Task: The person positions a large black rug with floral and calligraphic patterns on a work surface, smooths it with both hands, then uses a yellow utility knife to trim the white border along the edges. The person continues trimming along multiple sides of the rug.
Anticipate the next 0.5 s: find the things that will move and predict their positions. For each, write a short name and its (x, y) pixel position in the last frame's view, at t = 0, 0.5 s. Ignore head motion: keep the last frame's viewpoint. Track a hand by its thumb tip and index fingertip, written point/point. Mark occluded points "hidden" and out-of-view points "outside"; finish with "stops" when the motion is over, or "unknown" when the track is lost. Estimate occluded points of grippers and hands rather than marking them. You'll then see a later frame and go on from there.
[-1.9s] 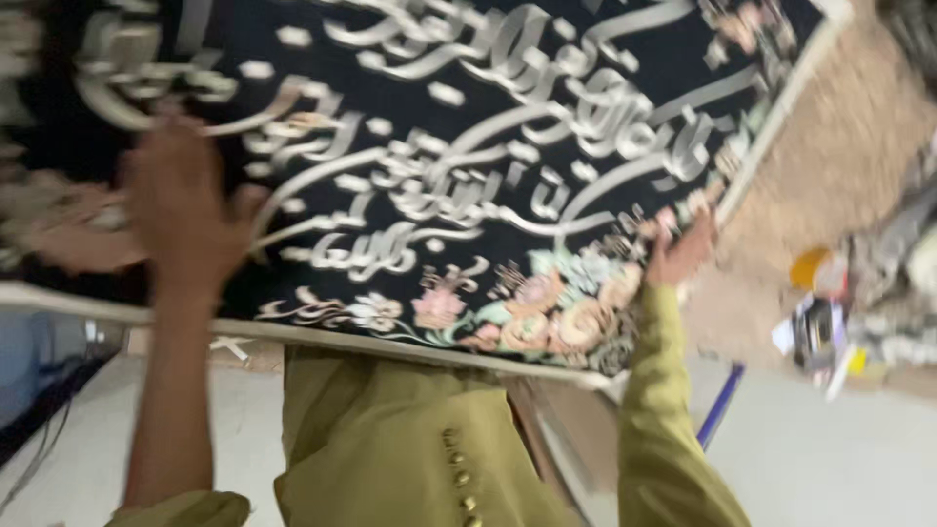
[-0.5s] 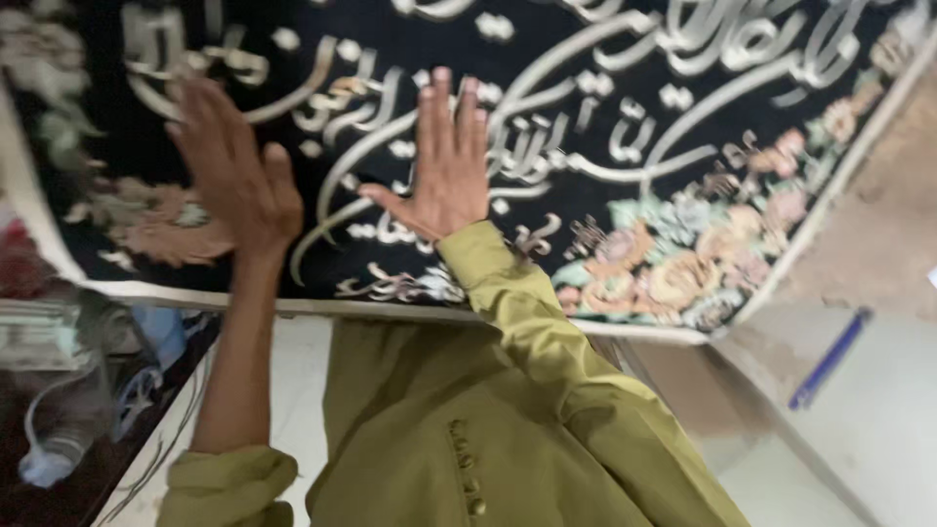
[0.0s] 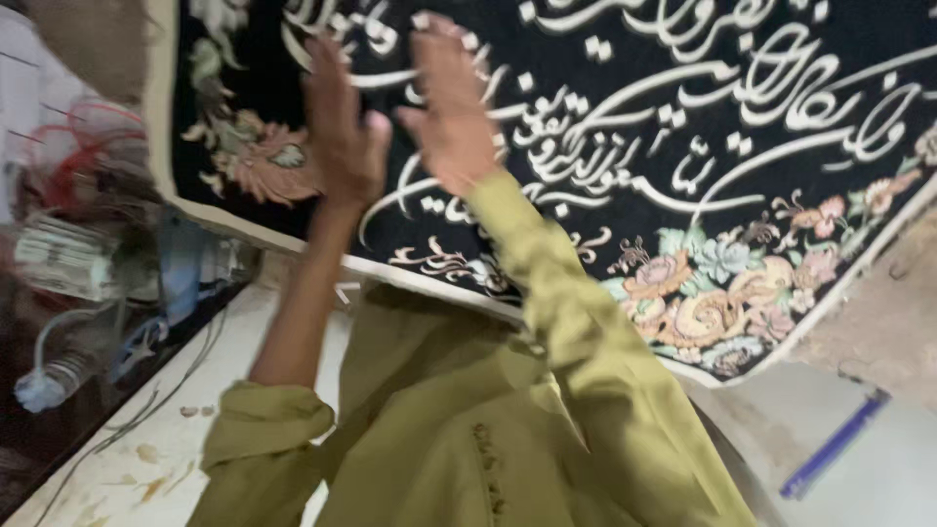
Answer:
black floral calligraphy rug: (549, 132) (530, 113)
left hand: (386, 115)/(345, 43) (443, 120)/(406, 46)
right hand: (407, 116)/(427, 42) (501, 127)/(552, 73)

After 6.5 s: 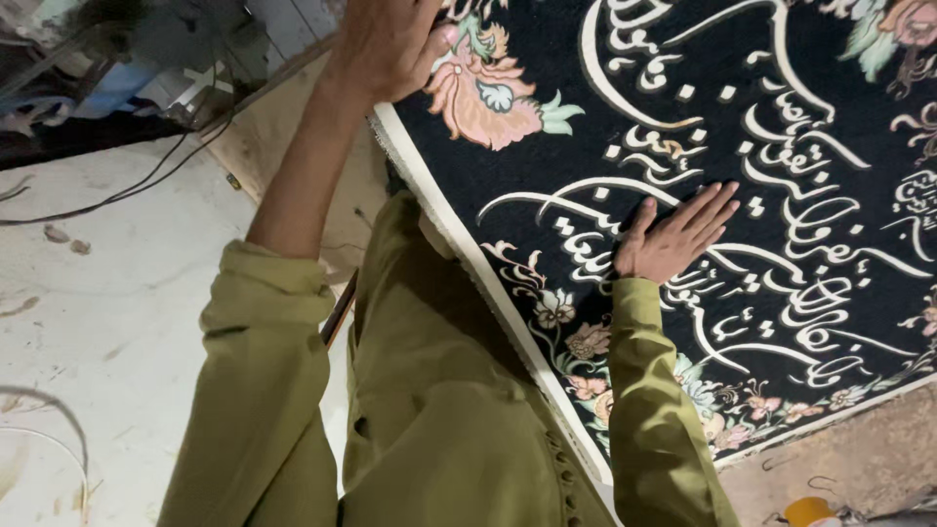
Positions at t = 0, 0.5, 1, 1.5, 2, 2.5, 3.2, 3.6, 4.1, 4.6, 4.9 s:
black floral calligraphy rug: (717, 183) (714, 180) (701, 187) (674, 240) (599, 284) (589, 295) (579, 281) (663, 227) stops
left hand: (440, 36)/outside (395, 2)/(376, 1) outside (392, 7)/outside (536, 205)/(550, 146) (529, 197)/(547, 143) (540, 208)/(556, 154) (588, 380)/(629, 350) (517, 235)/(541, 176) (581, 355)/(624, 302) (512, 248)/(530, 185)
right hand: (650, 195)/(718, 181) (652, 197)/(721, 180) (648, 199)/(718, 184) (622, 222)/(691, 207) (613, 438)/(656, 443) (598, 399)/(645, 397) (469, 276)/(552, 242) (641, 353)/(677, 344) (644, 364)/(682, 358) (648, 362)/(687, 359) (650, 365)/(690, 361)

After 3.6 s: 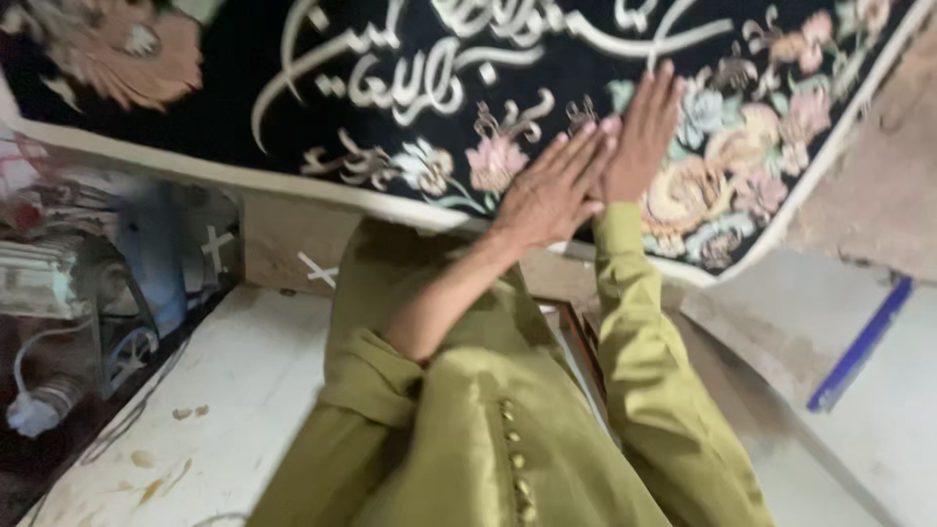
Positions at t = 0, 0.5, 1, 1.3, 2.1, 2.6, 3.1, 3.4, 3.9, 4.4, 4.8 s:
left hand: (585, 194)/(598, 127) (377, 130)/(334, 58) (526, 177)/(503, 87) (392, 144)/(344, 76) unknown
right hand: (618, 117)/(655, 69) (633, 125)/(679, 77) (630, 119)/(680, 72) (634, 120)/(687, 71) (642, 117)/(692, 65) (642, 115)/(696, 64) (639, 113)/(696, 63) (646, 113)/(701, 62) (639, 111)/(695, 61) (636, 117)/(691, 68) (636, 118)/(689, 72)

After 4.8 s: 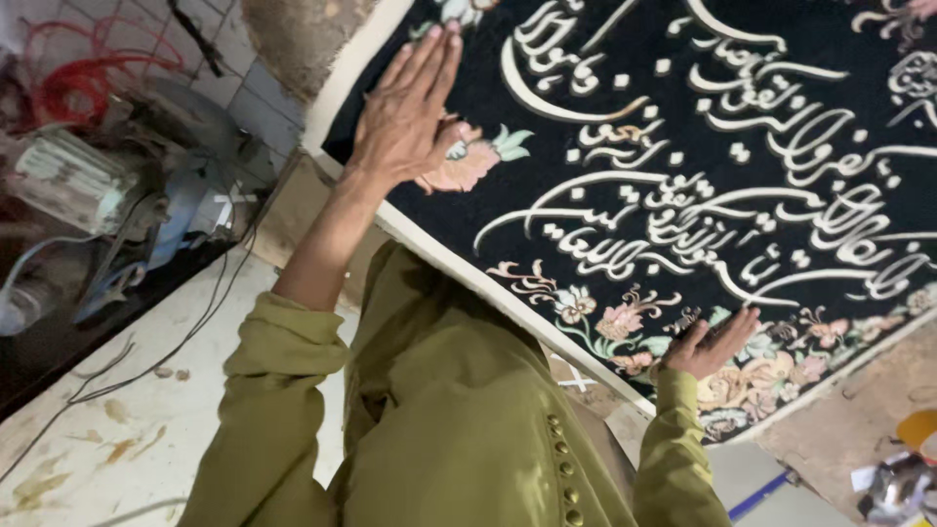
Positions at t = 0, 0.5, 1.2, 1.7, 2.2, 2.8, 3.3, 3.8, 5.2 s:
black floral calligraphy rug: (674, 176) (674, 176) (674, 176) (674, 176) (674, 176) (703, 198) (733, 196) (600, 140) outside
left hand: (460, 124)/(446, 47) (564, 143)/(556, 50) (520, 185)/(510, 102) (475, 216)/(471, 139) (337, 99)/(249, 57) (341, 79)/(290, 52) (334, 97)/(277, 65) outside outside
right hand: (704, 322)/(746, 307) (700, 319)/(742, 306) (700, 323)/(741, 307) (704, 321)/(746, 305) (706, 316)/(747, 301) (706, 306)/(747, 296) (680, 334)/(712, 395) (598, 334)/(595, 328) unknown

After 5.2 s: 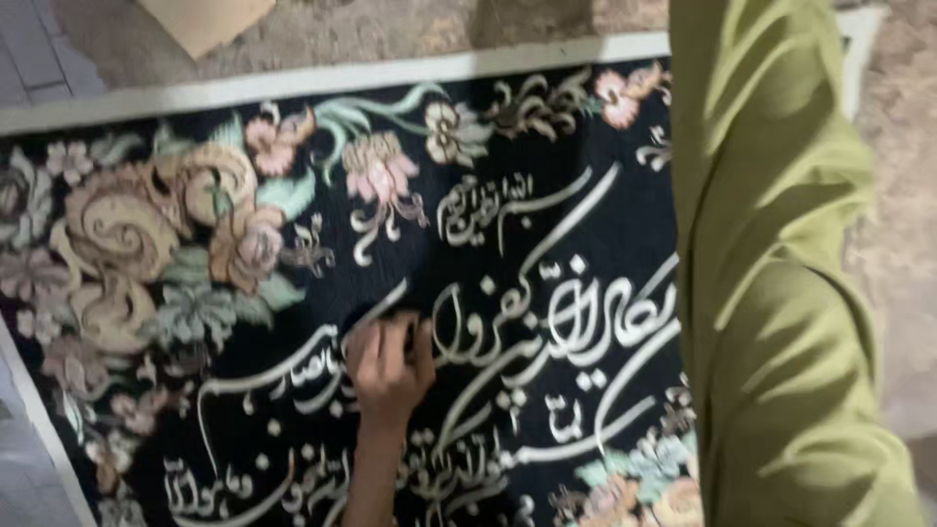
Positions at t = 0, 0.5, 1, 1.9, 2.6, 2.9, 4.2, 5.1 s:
black floral calligraphy rug: (439, 329) (409, 285) (454, 364) (518, 460) (590, 486) (599, 500) outside (628, 513)
yellow utility knife: hidden hidden (473, 139) (699, 475) (747, 451) (759, 452) (734, 427) (727, 435)
left hand: (424, 320)/(410, 318) (426, 335)/(413, 335) (430, 315)/(408, 290) (682, 491)/(706, 459) (712, 468)/(745, 441) (736, 463)/(743, 457) (720, 438)/(714, 437) (708, 451)/(717, 427)

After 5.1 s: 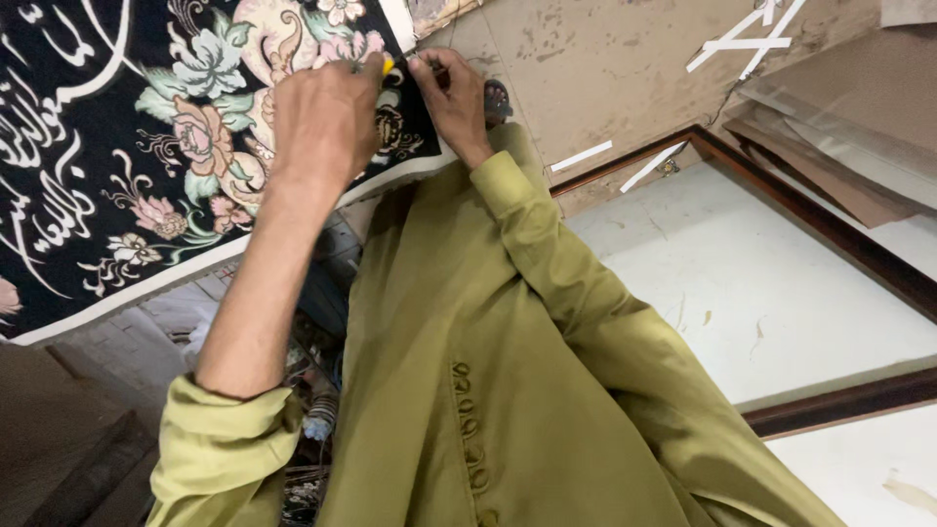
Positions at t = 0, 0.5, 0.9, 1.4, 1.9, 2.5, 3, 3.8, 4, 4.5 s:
black floral calligraphy rug: (146, 132) (147, 141) (149, 145) (155, 147) (158, 149) (206, 156) (232, 159) (248, 180) (254, 175) (246, 174)
yellow utility knife: (387, 66) (389, 67) (407, 60) (393, 58) (397, 69) (402, 82) (414, 95) (422, 89) (426, 96) (438, 127)
left hand: (354, 86)/(373, 58) (348, 91)/(371, 57) (388, 81)/(379, 76) (374, 78)/(370, 81) (381, 77)/(373, 82) (412, 134)/(386, 96) (427, 143)/(392, 99) (438, 127)/(414, 107) (441, 143)/(417, 119) (450, 162)/(423, 128)
right hand: (410, 52)/(416, 48) (410, 53)/(419, 54) (412, 52)/(420, 46) (409, 50)/(418, 47) (415, 50)/(420, 45) (412, 53)/(416, 41) (422, 63)/(425, 55) (433, 61)/(432, 53) (435, 60)/(438, 53) (448, 56)/(451, 51)

